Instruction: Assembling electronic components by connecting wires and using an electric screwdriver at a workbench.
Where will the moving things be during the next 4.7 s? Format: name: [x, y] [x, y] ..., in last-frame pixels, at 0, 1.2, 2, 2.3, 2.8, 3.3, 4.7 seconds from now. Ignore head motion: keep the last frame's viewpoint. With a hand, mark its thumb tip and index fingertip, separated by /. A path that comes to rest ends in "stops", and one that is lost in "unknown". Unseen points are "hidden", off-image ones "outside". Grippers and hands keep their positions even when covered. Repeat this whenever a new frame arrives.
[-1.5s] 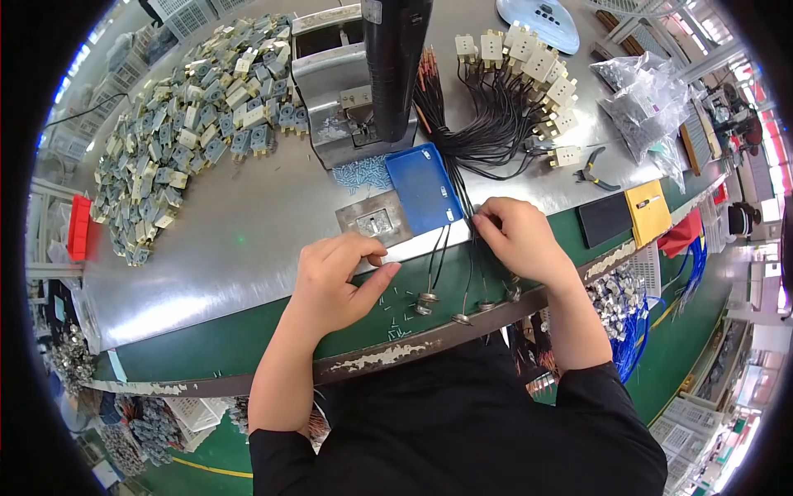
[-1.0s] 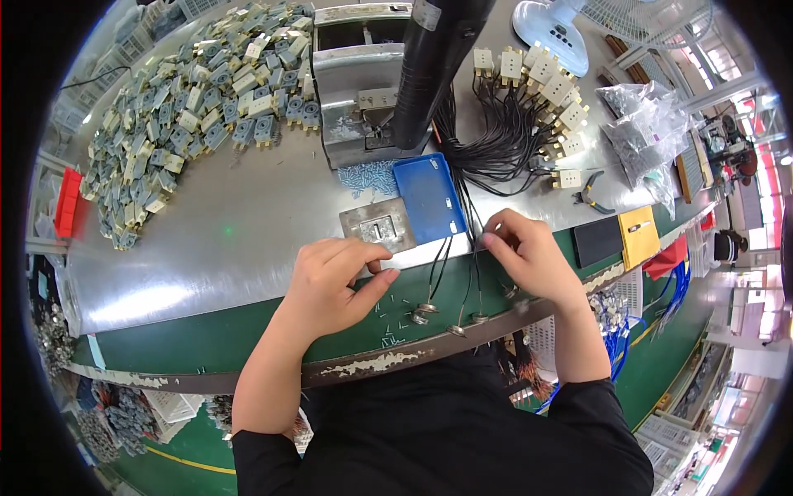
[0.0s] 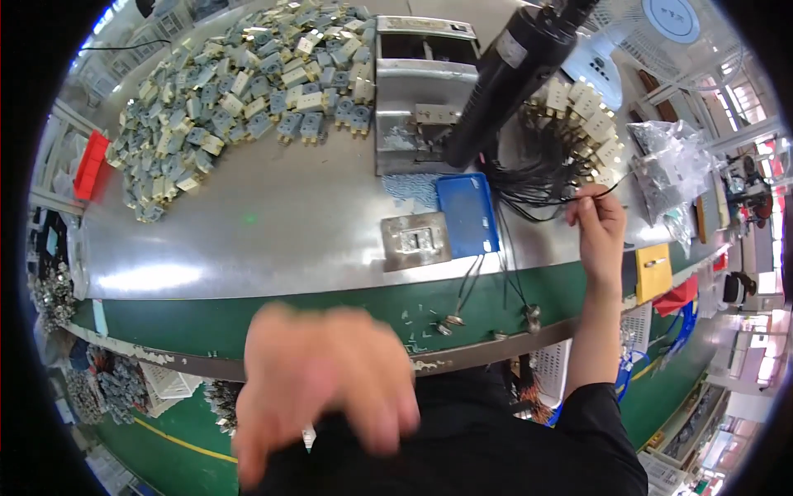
round metal sensor with black wire: [611, 188] [562, 153] [502, 189] [416, 241] [394, 262] [429, 278] [422, 279]
right hand: [581, 197]/[575, 194] [549, 194]/[535, 199] [506, 222]/[502, 212] [466, 257]/[453, 247] [441, 259]/[434, 249] [461, 267]/[455, 254] [444, 280]/[457, 275]

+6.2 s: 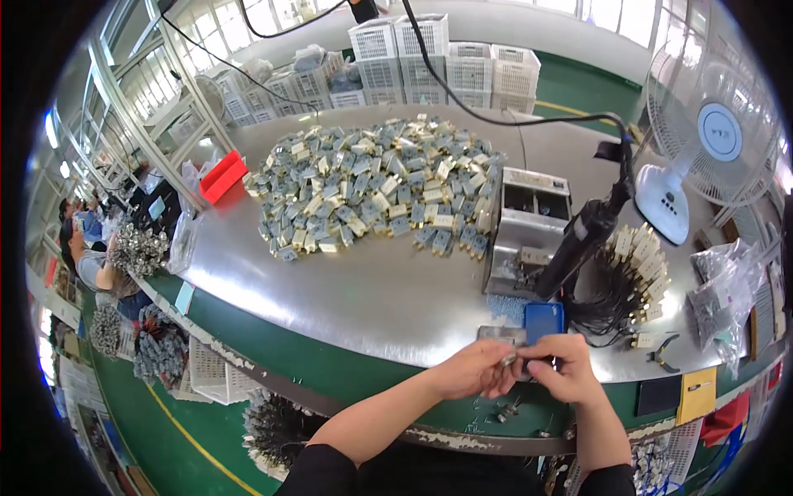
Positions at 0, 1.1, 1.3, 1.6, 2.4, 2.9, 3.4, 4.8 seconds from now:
round metal sensor with black wire: [509, 360] [512, 359] [509, 348] [507, 348] [557, 350] [542, 350] [538, 356] [597, 349]
grey and cream switch block: hidden hidden hidden hidden [318, 246] [364, 287] [441, 298] [507, 343]
left hand: [508, 356]/[523, 367] [515, 364]/[515, 377] [512, 349]/[516, 358] [510, 353]/[511, 364] [331, 266]/[319, 239] [358, 294]/[356, 280] [430, 295]/[448, 287] [501, 353]/[502, 343]
right hand: [531, 365]/[522, 354] [535, 361]/[517, 347] [529, 356]/[511, 337] [528, 356]/[509, 335] [558, 337]/[553, 327] [555, 349]/[551, 333] [548, 349]/[544, 341] [566, 322]/[570, 320]

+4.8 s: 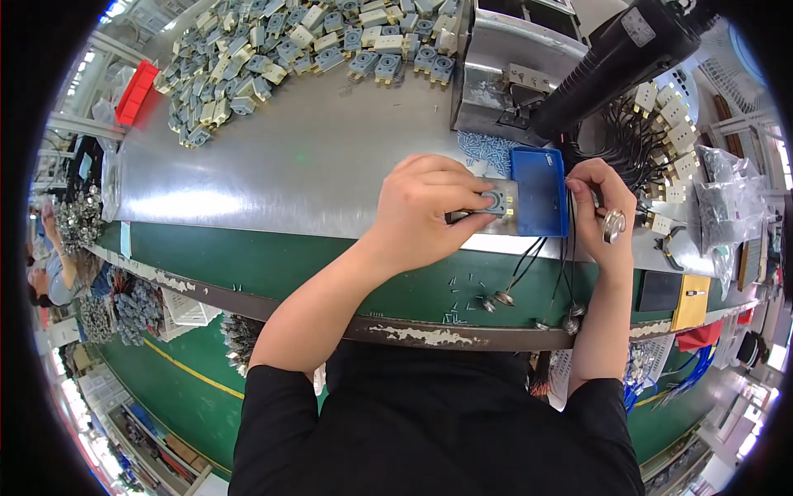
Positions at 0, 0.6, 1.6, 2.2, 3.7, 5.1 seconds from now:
round metal sensor with black wire: [612, 226] [596, 221] [578, 229] [642, 192] [478, 200] [487, 203]
left hand: [483, 216]/[485, 202] [480, 203]/[480, 179] [375, 318]/[376, 307] [482, 215]/[488, 197] [480, 216]/[484, 184] [487, 222]/[491, 195]
right hand: [570, 180]/[577, 179] [572, 187]/[568, 176] [582, 226]/[574, 212] [642, 212]/[611, 189] [531, 207]/[519, 193] [530, 205]/[511, 192]

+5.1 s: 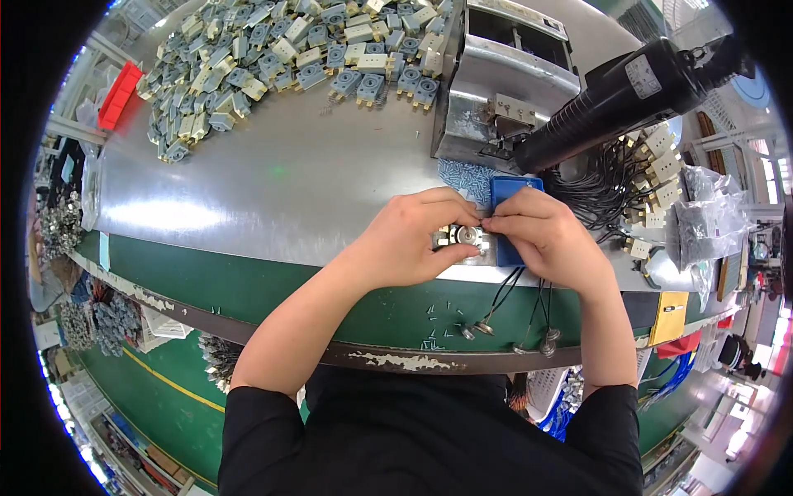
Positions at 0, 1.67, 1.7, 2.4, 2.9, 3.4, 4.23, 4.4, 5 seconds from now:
black electric screwdriver: [607, 105] [607, 105] [607, 105] [636, 64] [622, 55] [615, 69] [603, 165] [609, 181] [601, 204]
right hand: [510, 236]/[493, 225] [505, 223]/[504, 213] [508, 221]/[509, 215] [715, 92]/[598, 7] [690, 73]/[587, 2] [697, 84]/[566, 14] [678, 228]/[544, 96] [678, 269]/[541, 119] [675, 285]/[543, 121]

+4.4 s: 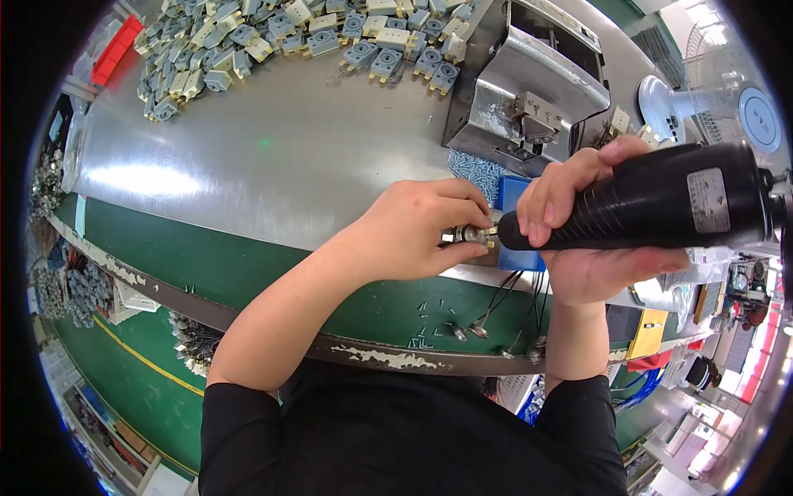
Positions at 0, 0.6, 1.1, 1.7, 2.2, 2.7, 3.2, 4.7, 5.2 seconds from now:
round metal sensor with black wire: [470, 232] [467, 232] [469, 235] [470, 233] [471, 231] [466, 232] [463, 233] [475, 262] [477, 262]
grey and cream switch block: [466, 236] [463, 236] [462, 238] [464, 237] [467, 235] [462, 237] [460, 237] [461, 265] [463, 267]
black electric screwdriver: [638, 200] [632, 221] [668, 96] [663, 87] [665, 147] [614, 159] [606, 192] [646, 130] [646, 130]
left hand: [478, 252]/[480, 231] [476, 249]/[479, 230] [469, 254]/[483, 230] [470, 252]/[484, 228] [477, 249]/[480, 226] [480, 253]/[471, 230] [481, 255]/[473, 230] [472, 274]/[475, 251] [475, 275]/[482, 256]
right hand: [694, 294]/[580, 126] [694, 309]/[586, 129] [744, 139]/[658, 37] [731, 120]/[642, 33] [764, 217]/[627, 45] [698, 238]/[558, 64] [675, 312]/[545, 125] [576, 241]/[566, 213] [489, 280]/[494, 247]

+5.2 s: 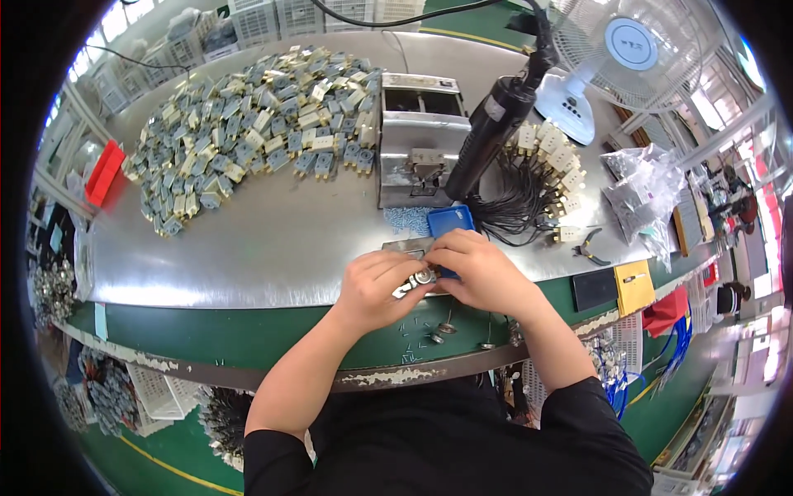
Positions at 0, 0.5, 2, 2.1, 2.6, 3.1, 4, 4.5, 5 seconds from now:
grey and cream switch block: [415, 283] [407, 273] [570, 235] stops
round metal sensor with black wire: [515, 335] hidden [403, 267] [383, 281] [386, 278] [391, 280] [420, 277] [417, 308] [412, 289]
left hand: [428, 287]/[423, 269] [426, 283]/[412, 254] [431, 292]/[407, 239] [421, 282]/[402, 246] [403, 277]/[395, 274] [403, 270]/[404, 276] [417, 270]/[430, 257] [426, 330]/[415, 291] [422, 300]/[407, 280]
right hand: [440, 288]/[431, 261] [432, 281]/[435, 255] [430, 253]/[436, 254] [417, 265]/[422, 261] [427, 269]/[420, 263] [431, 274]/[428, 265] [443, 267]/[442, 261] [433, 295]/[446, 289] [429, 278]/[444, 280]

